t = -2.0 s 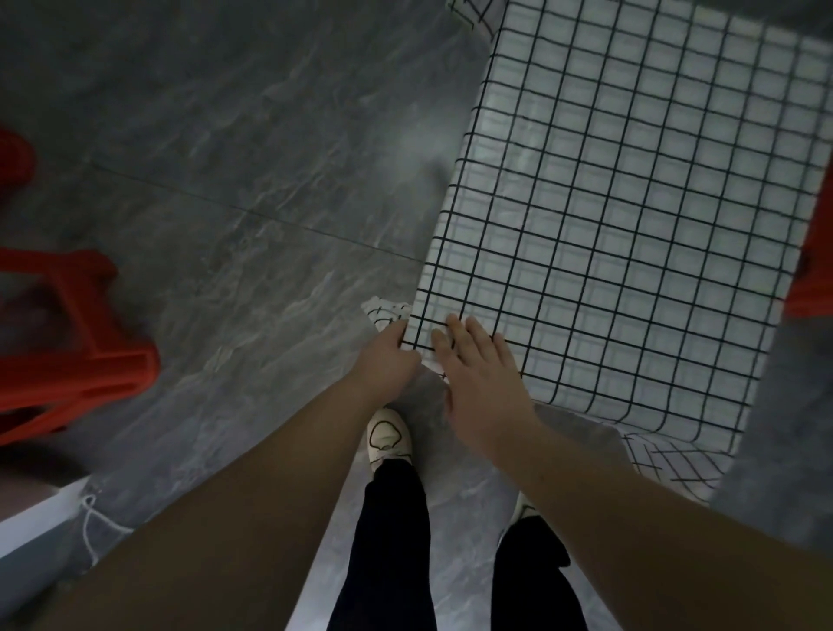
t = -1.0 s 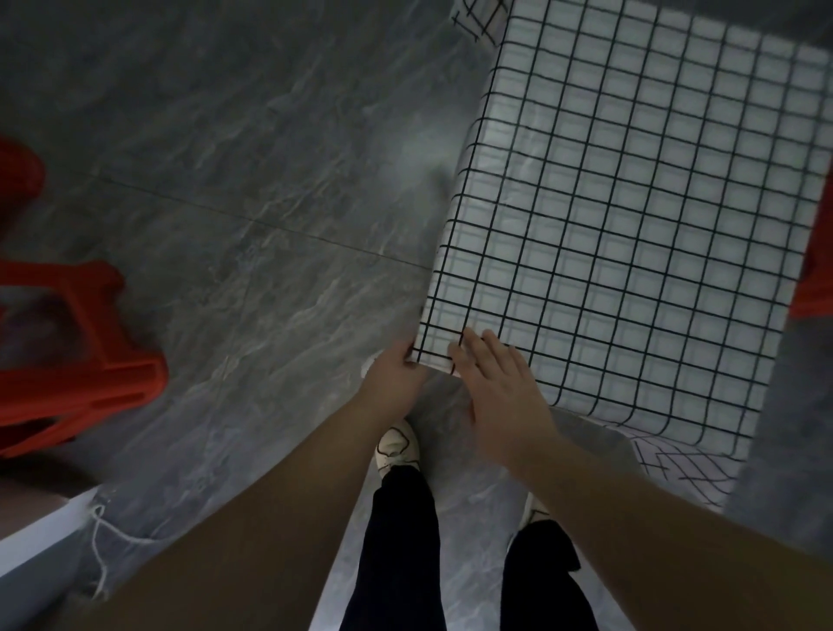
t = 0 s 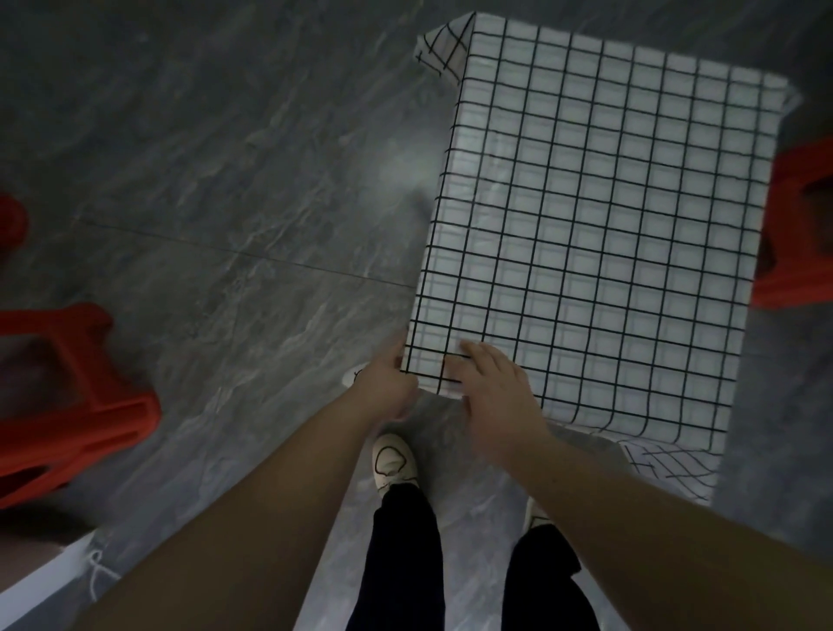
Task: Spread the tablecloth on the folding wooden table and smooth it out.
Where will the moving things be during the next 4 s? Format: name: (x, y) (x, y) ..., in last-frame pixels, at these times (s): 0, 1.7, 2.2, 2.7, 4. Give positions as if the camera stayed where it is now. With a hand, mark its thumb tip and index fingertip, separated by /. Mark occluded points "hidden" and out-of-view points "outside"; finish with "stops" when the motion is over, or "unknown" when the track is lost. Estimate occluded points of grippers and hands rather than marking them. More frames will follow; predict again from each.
white checkered tablecloth: (596, 241) (550, 236) (557, 229) (555, 248) (562, 253)
left hand: (422, 379)/(423, 343) (473, 384)/(473, 388) (455, 299)/(420, 279) (456, 266)/(423, 255) (574, 104)/(583, 85)
right hand: (471, 397)/(449, 353) (678, 432)/(671, 434) (718, 367)/(731, 349) (719, 345)/(741, 336) (639, 111)/(633, 86)

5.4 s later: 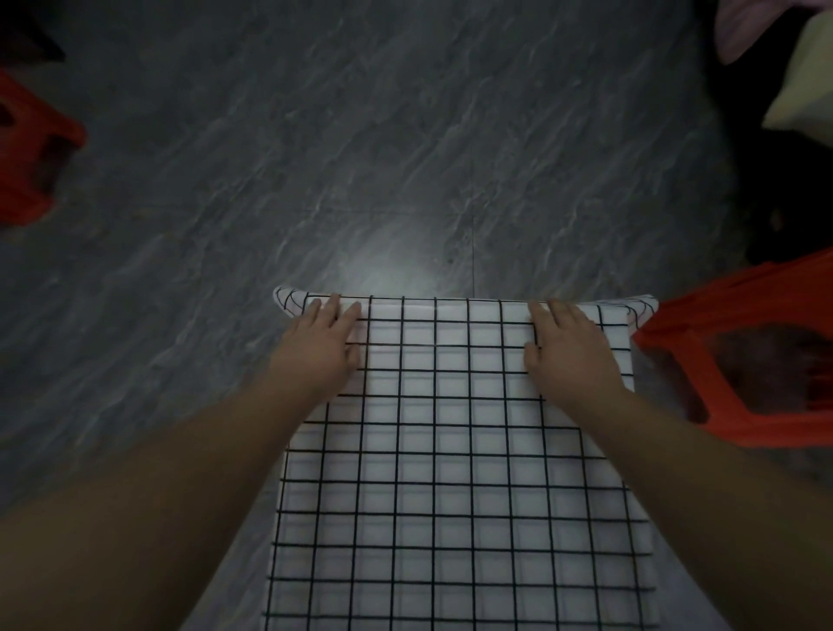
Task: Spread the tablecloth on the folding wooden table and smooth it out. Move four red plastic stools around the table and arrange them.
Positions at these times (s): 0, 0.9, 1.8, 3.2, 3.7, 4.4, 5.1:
white checkered tablecloth: (458, 468) (424, 453) stops

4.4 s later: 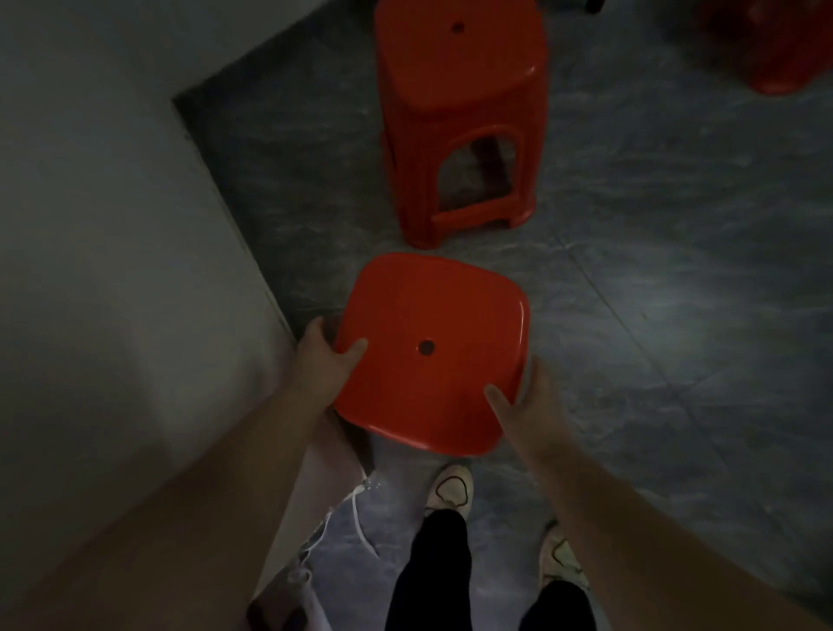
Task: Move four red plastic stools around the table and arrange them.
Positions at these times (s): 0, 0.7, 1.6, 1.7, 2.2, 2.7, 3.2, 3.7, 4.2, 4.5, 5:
red plastic stool: (432, 351) (503, 350) outside hidden hidden hidden outside outside outside outside outside
left hand: (369, 341)/(326, 321) (438, 325)/(409, 292) unknown
right hand: (481, 384)/(516, 352) (625, 398)/(658, 378) unknown

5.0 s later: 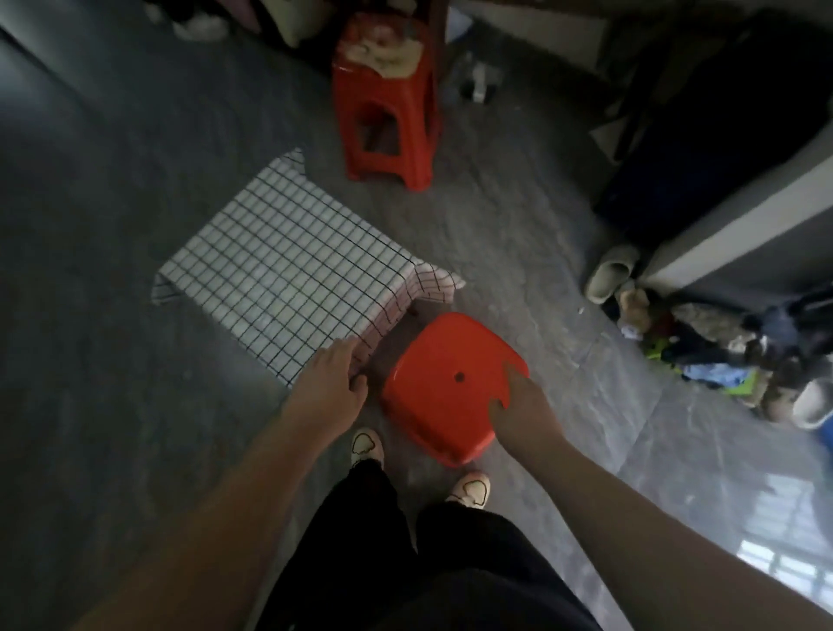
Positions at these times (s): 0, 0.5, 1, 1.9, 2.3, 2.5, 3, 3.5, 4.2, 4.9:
left hand: (363, 373)/(348, 334) (128, 511)/(73, 460) outside outside outside outside outside outside unknown
right hand: (494, 400)/(506, 363) (296, 457)/(280, 387) outside outside outside outside outside outside unknown

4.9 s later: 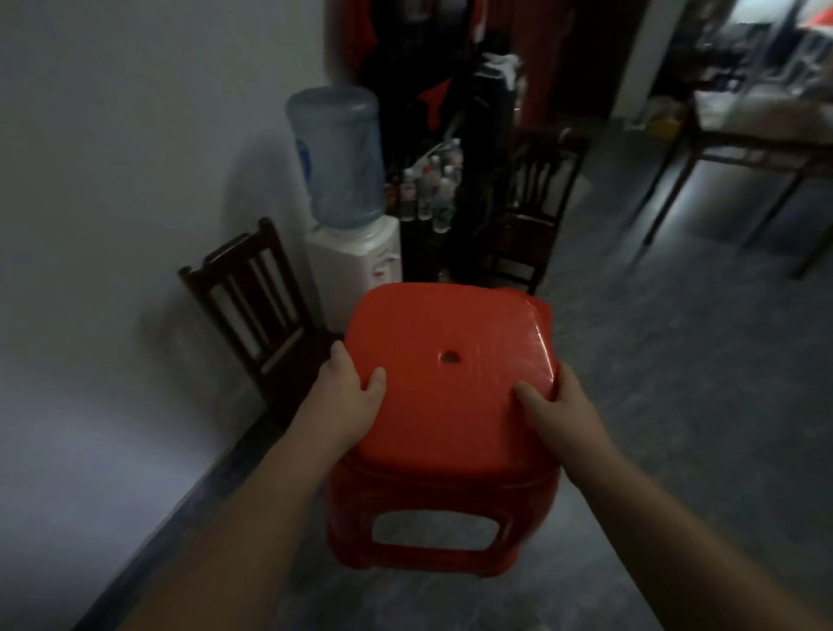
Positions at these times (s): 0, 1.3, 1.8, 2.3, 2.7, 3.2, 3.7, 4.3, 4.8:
red plastic stool: (445, 397) outside outside outside outside outside stops
left hand: (378, 368)/(341, 348) outside outside outside outside outside outside (630, 279)/(617, 257) (515, 242)/(503, 226)
right hand: (516, 381)/(536, 360) outside outside outside outside outside outside (707, 285)/(722, 268) (567, 246)/(577, 230)

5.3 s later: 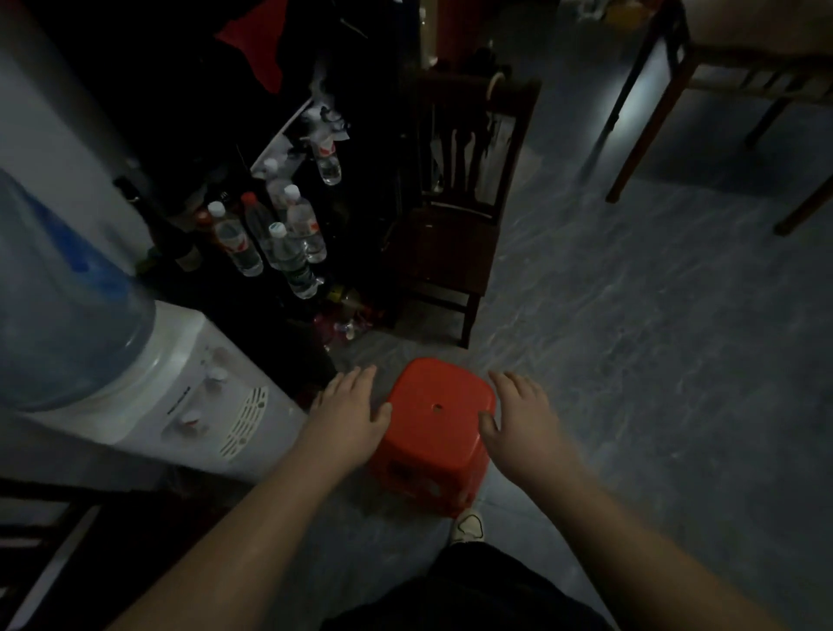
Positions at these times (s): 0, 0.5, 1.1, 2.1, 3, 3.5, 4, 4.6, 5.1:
red plastic stool: (436, 427) (438, 428) (437, 450) (534, 318) outside outside outside outside outside
left hand: (388, 400)/(368, 359) (412, 366)/(399, 346) (411, 403)/(399, 389) (468, 250)/(434, 202) outside outside outside outside outside
right hand: (480, 408)/(494, 368) (470, 393)/(484, 376) (460, 428)/(481, 428) (571, 301)/(634, 281) outside outside outside outside outside

